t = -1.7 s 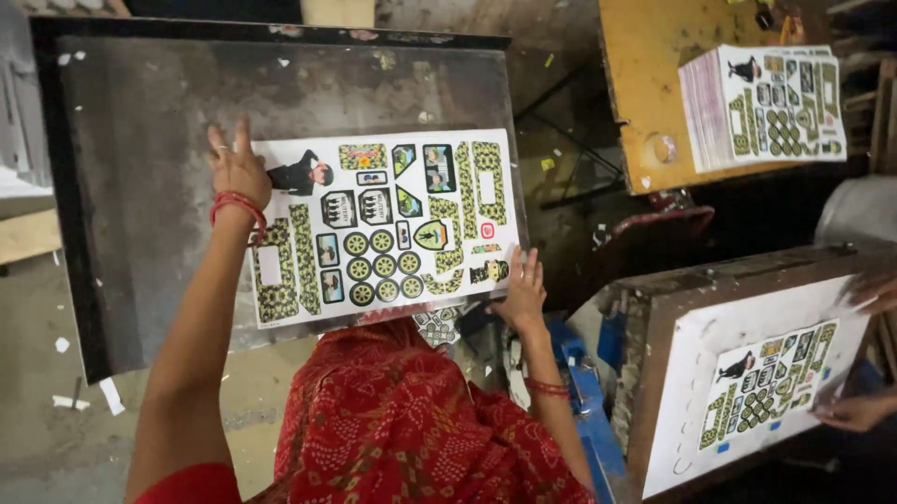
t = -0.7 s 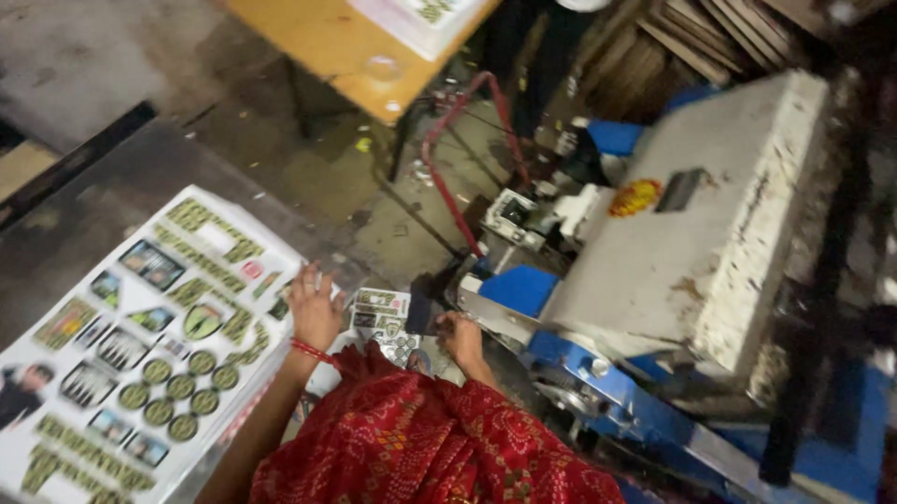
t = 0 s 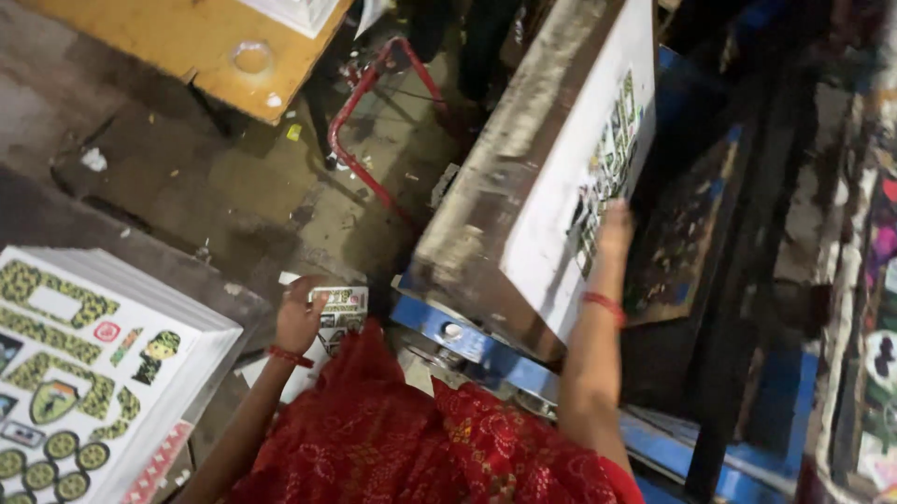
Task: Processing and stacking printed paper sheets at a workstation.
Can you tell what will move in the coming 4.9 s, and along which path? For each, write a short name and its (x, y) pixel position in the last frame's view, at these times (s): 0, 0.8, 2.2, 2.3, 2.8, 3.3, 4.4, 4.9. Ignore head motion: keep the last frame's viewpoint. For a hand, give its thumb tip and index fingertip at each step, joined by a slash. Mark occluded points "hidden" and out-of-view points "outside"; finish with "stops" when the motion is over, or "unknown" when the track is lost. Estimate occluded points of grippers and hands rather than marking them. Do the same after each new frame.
printed sticker sheet: (605, 175) outside (15, 429) (15, 429) (15, 429) hidden hidden hidden
printed sticker sheet: outside outside hidden hidden (421, 213) (6, 436) (55, 417) (55, 417)
left hand: (323, 294)/(316, 279) outside (212, 316)/(199, 300) (252, 307)/(244, 294) (351, 275)/(355, 269) outside (112, 371)/(81, 353) (309, 309)/(301, 292)
right hand: (611, 203)/(610, 210) (143, 391)/(131, 367) (558, 281)/(548, 282) (663, 265)/(639, 264) (353, 278)/(370, 248) (142, 404)/(127, 380) (333, 347)/(331, 338) (654, 215)/(652, 206)

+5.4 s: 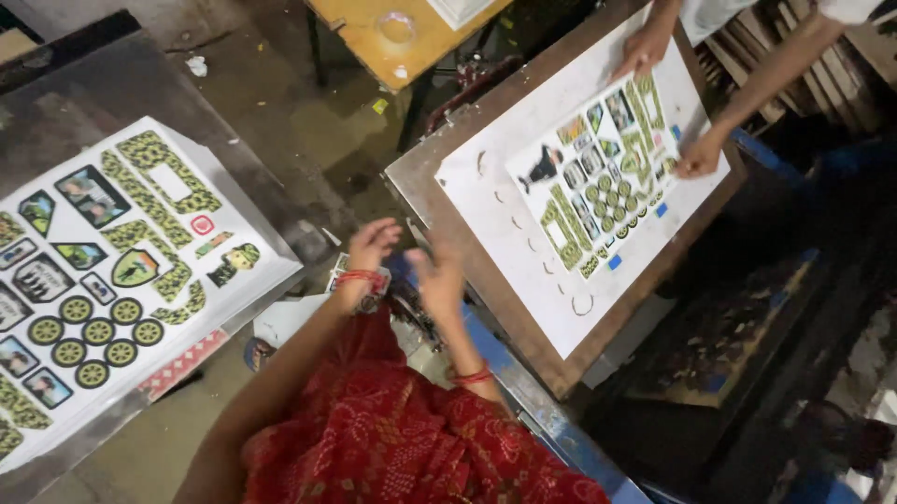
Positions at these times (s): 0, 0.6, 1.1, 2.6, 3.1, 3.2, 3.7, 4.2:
printed sticker sheet: (600, 175) (643, 205) (616, 211) (157, 312) (113, 297) stops
left hand: (389, 235)/(396, 226) (192, 285)/(197, 272) (272, 288)/(255, 252) outside (216, 291)/(214, 267) (236, 288)/(241, 272) (371, 268)/(359, 300) (408, 273)/(414, 275)
right hand: (420, 254)/(437, 234) (531, 215)/(573, 196) (579, 196)/(583, 185) (266, 294)/(272, 248) (185, 321)/(160, 290) (220, 322)/(208, 301) (361, 325)/(359, 309) (636, 341)/(619, 340)

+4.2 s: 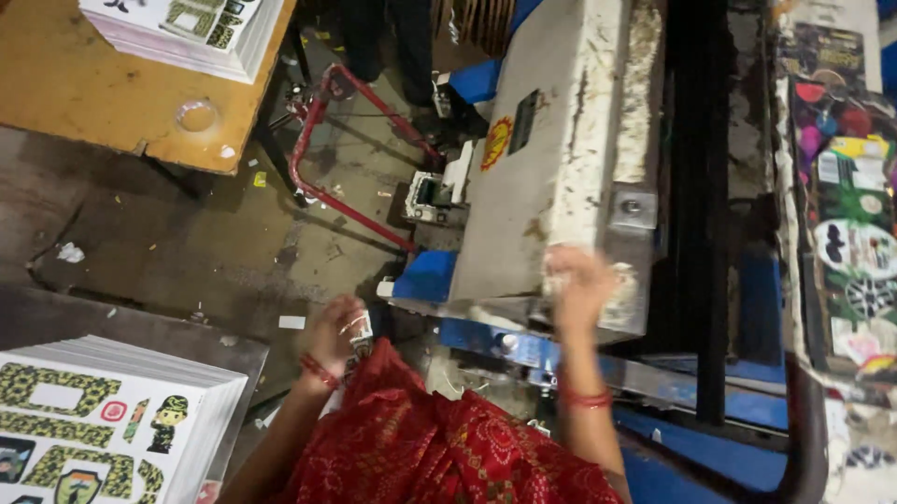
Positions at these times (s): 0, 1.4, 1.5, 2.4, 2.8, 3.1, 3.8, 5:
printed sticker sheet: hidden hidden hidden hidden (566, 154) (344, 240) outside (39, 499)
left hand: (339, 303)/(347, 301) outside outside (134, 401)/(112, 388) (312, 329)/(308, 313) (317, 307)/(314, 300) outside (250, 351)/(239, 332)
right hand: (556, 256)/(544, 263) (150, 470)/(123, 432) (174, 450)/(137, 392) (439, 299)/(436, 301) (576, 186)/(583, 180) (324, 298)/(335, 266) (172, 469)/(139, 435) (650, 243)/(628, 250)

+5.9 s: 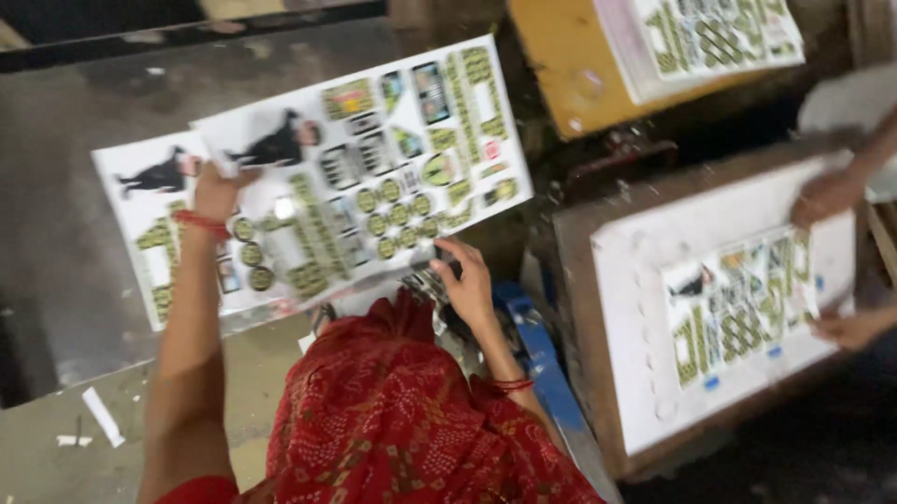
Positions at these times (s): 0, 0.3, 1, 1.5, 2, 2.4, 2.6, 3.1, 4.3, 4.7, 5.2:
printed sticker sheet: (367, 168) (251, 217) (252, 220) (252, 220) (252, 220) (252, 220) hidden hidden hidden hidden hidden
printed sticker sheet: (740, 305) (740, 305) hidden hidden (733, 356) (482, 217) (262, 212) (247, 209) (250, 210) (250, 210) hidden
printed sticker sheet: (715, 31) (715, 31) (715, 31) (715, 31) (715, 31) (715, 31) (715, 31) hidden (788, 390) (566, 232) (230, 217)
left hand: (267, 177)/(256, 171) (138, 200)/(125, 190) (189, 155)/(176, 141) (458, 249)/(462, 226) (531, 315)/(539, 300) (373, 223)/(378, 190) (181, 188)/(167, 177) (139, 158)/(142, 149) (520, 305)/(525, 287) (475, 231)/(465, 226) (115, 201)/(97, 195)
right hand: (433, 264)/(436, 242) (358, 267)/(369, 230) (414, 274)/(441, 235) (740, 480)/(731, 459) (647, 317)/(660, 319) (474, 288)/(482, 268) (385, 268)/(393, 241) (395, 257)/(416, 216) (770, 407)/(753, 408) (488, 293)/(504, 270) (323, 273)/(332, 238)

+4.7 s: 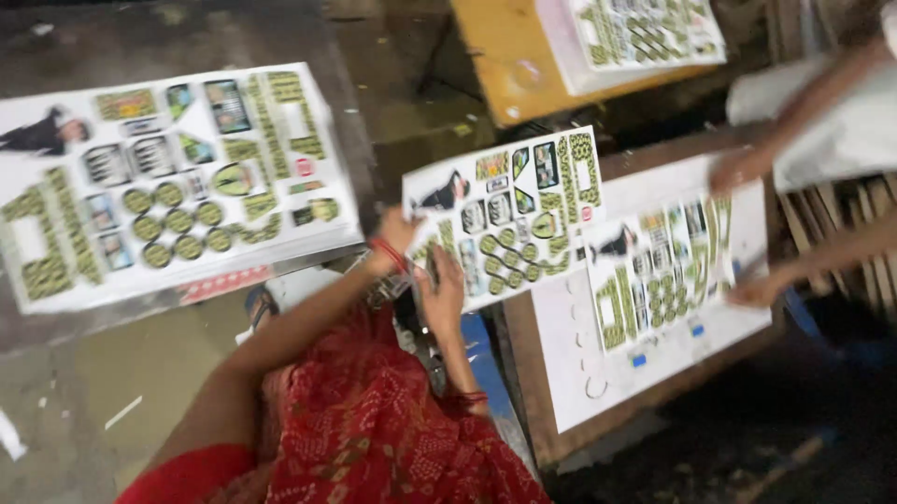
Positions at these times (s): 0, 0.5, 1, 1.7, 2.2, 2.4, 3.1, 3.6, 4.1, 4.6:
printed sticker sheet: (505, 217) (122, 178) (167, 198) (198, 200) (198, 200) (198, 200) hidden hidden hidden hidden
printed sticker sheet: (662, 269) (662, 269) hidden hidden (673, 337) (523, 248) (161, 203) (175, 197) stops
printed sticker sheet: (648, 31) (648, 31) (648, 31) (648, 31) (648, 31) (648, 31) hidden hidden hidden (693, 354)
left hand: (419, 218)/(410, 214) (27, 173)/(7, 166) (61, 139)/(60, 139) (405, 238)/(406, 214) (481, 306)/(488, 293) (452, 249)/(452, 244) (14, 167)/outside (46, 131)/(31, 115) (368, 237)/(373, 212) (449, 301)/(458, 285)
right hand: (423, 271)/(440, 251) (252, 249)/(262, 214) (326, 255)/(354, 211) (623, 432)/(620, 423) (604, 319)/(613, 327) (442, 278)/(464, 256) (282, 251)/(303, 205) (312, 257)/(342, 216) (548, 386)/(541, 382) (636, 348)/(637, 361)

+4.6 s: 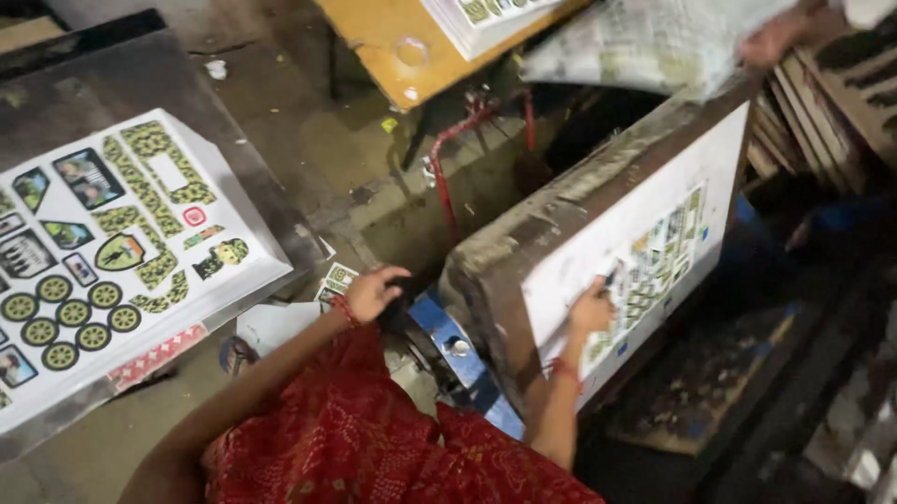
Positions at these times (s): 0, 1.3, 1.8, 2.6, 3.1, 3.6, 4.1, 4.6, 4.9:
printed sticker sheet: (645, 273) (60, 268) (35, 282) (35, 282) (35, 282) hidden hidden hidden hidden
printed sticker sheet: (645, 49) hidden hidden (537, 265) (53, 245) (57, 283) (42, 276) stops
printed sticker sheet: hidden outside outside outside outside hidden hidden hidden (651, 294)
left hand: (399, 288)/(405, 270) outside (207, 233)/(194, 206) (411, 293)/(412, 275) outside outside outside (313, 258)/(313, 235) (390, 298)/(395, 278)
right hand: (593, 282)/(599, 293) (236, 276)/(254, 228) (374, 324)/(372, 311) (472, 275)/(488, 266) (189, 297)/(190, 269) (230, 299)/(231, 230) (271, 306)/(289, 274) (679, 410)/(669, 401) (616, 320)/(607, 322)

